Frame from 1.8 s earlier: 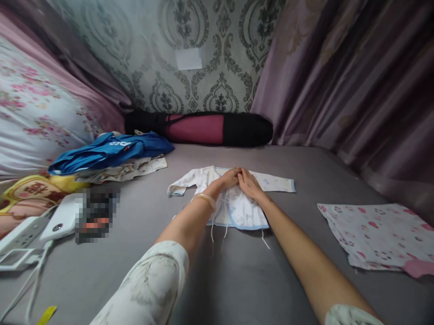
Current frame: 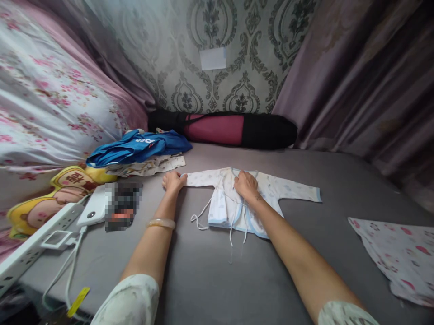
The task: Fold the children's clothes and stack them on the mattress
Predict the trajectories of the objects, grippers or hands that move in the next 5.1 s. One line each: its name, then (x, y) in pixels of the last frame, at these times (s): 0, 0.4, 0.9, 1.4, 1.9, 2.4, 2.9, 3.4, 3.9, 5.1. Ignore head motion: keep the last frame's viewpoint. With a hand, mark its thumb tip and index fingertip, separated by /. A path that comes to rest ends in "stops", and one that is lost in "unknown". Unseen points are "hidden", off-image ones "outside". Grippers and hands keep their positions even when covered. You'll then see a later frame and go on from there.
left hand: (186, 175)/(181, 178) (186, 174)/(182, 166) (186, 174)/(188, 171) (185, 174)/(188, 168) (184, 172)/(188, 168) (182, 169)/(182, 168) (199, 226)/(196, 222) (235, 216)/(235, 215) (233, 219)/(230, 216) (244, 224)/(249, 227)
right hand: (238, 177)/(239, 177) (238, 179)/(238, 177) (244, 179)/(240, 179) (232, 169)/(235, 169) (233, 168)/(234, 169) (239, 172)/(238, 166) (256, 194)/(254, 198) (247, 218)/(247, 220) (249, 218)/(247, 214) (248, 208)/(249, 208)

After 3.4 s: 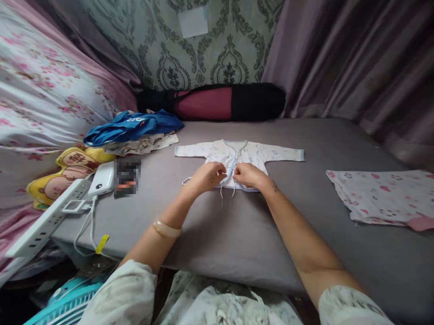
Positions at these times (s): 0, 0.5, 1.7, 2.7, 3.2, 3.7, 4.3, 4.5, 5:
left hand: (224, 175)/(225, 175) (224, 180)/(222, 178) (233, 182)/(238, 185) (230, 175)/(227, 177) (209, 175)/(204, 175) (208, 179)/(209, 170) (225, 158)/(230, 158) (228, 156)/(233, 153) (229, 160)/(235, 157)
right hand: (236, 177)/(236, 179) (238, 178)/(237, 176) (237, 169)/(237, 169) (260, 178)/(265, 183) (265, 177)/(265, 178) (268, 180)/(263, 173) (250, 154)/(247, 157) (241, 149)/(237, 150) (242, 154)/(239, 154)

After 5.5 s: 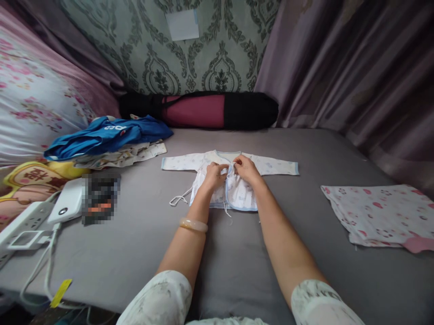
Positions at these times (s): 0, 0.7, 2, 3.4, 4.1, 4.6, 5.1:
left hand: (226, 174)/(229, 168) (224, 171)/(226, 175) (221, 173)/(223, 175) (169, 194)/(167, 196) (195, 186)/(191, 187) (199, 197)/(194, 188) (197, 200)/(195, 201)
right hand: (235, 164)/(232, 164) (230, 166)/(231, 165) (231, 173)/(237, 162) (233, 186)/(238, 171) (270, 180)/(269, 186) (261, 202)/(268, 212) (265, 207)/(273, 212)

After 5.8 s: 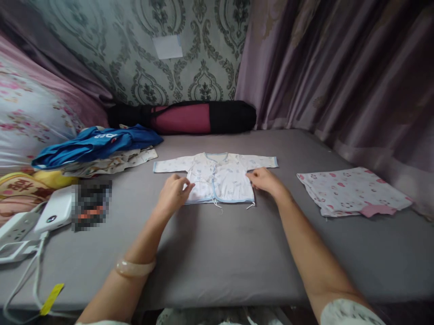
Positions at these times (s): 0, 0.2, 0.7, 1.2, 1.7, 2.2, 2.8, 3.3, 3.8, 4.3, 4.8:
left hand: (196, 184)/(192, 187) (220, 184)/(222, 183) (220, 187)/(222, 185) (223, 191)/(221, 178) (224, 191)/(221, 176) (227, 195)/(225, 179) (225, 189)/(223, 179) (215, 186)/(202, 175) (202, 176)/(201, 175) (202, 180)/(205, 179) (207, 183)/(212, 180)
right hand: (246, 175)/(250, 185) (229, 169)/(229, 163) (223, 194)/(220, 184) (227, 157)/(224, 157) (229, 156)/(224, 156) (221, 163)/(224, 157) (222, 158)/(227, 151) (193, 162)/(197, 155) (197, 152)/(198, 148) (215, 182)/(219, 171) (209, 201)/(210, 187)

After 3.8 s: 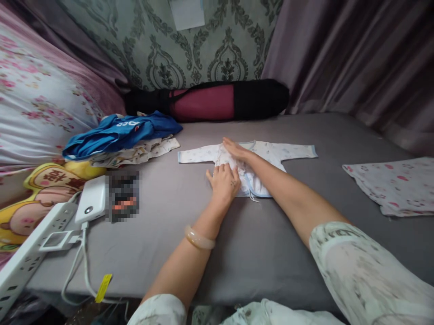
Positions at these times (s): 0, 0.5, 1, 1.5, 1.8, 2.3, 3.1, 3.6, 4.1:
left hand: (235, 168)/(231, 167) (234, 172)/(236, 170) (240, 175)/(245, 173) (258, 186)/(256, 173) (259, 188)/(256, 173) (256, 186)/(250, 173) (241, 178)/(228, 168) (255, 177)/(248, 164) (263, 162)/(259, 167)
right hand: (224, 141)/(223, 137) (247, 174)/(249, 162) (245, 196)/(242, 179) (264, 169)/(263, 160) (261, 171)/(265, 161) (258, 177)/(258, 164) (247, 186)/(245, 171) (283, 146)/(275, 147) (310, 148)/(313, 149)

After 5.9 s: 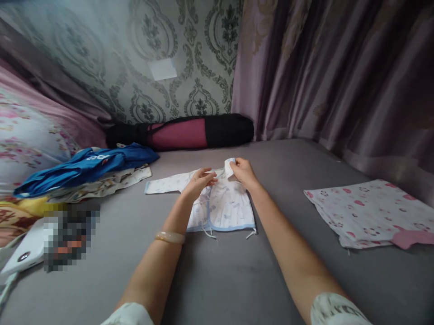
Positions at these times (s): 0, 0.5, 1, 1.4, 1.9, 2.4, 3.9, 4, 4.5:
left hand: (215, 172)/(213, 170) (214, 179)/(216, 173) (210, 180)/(211, 171) (208, 181)/(209, 172) (208, 183)/(212, 174) (207, 182)/(212, 178) (156, 184)/(150, 183) (156, 185)/(146, 185) (151, 182)/(150, 182)
right hand: (229, 162)/(226, 164) (248, 161)/(242, 158) (226, 177)/(231, 169) (227, 178)/(234, 170) (227, 179)/(234, 171) (227, 179)/(234, 171) (200, 185)/(205, 177) (200, 186)/(206, 177) (193, 178)/(193, 179)

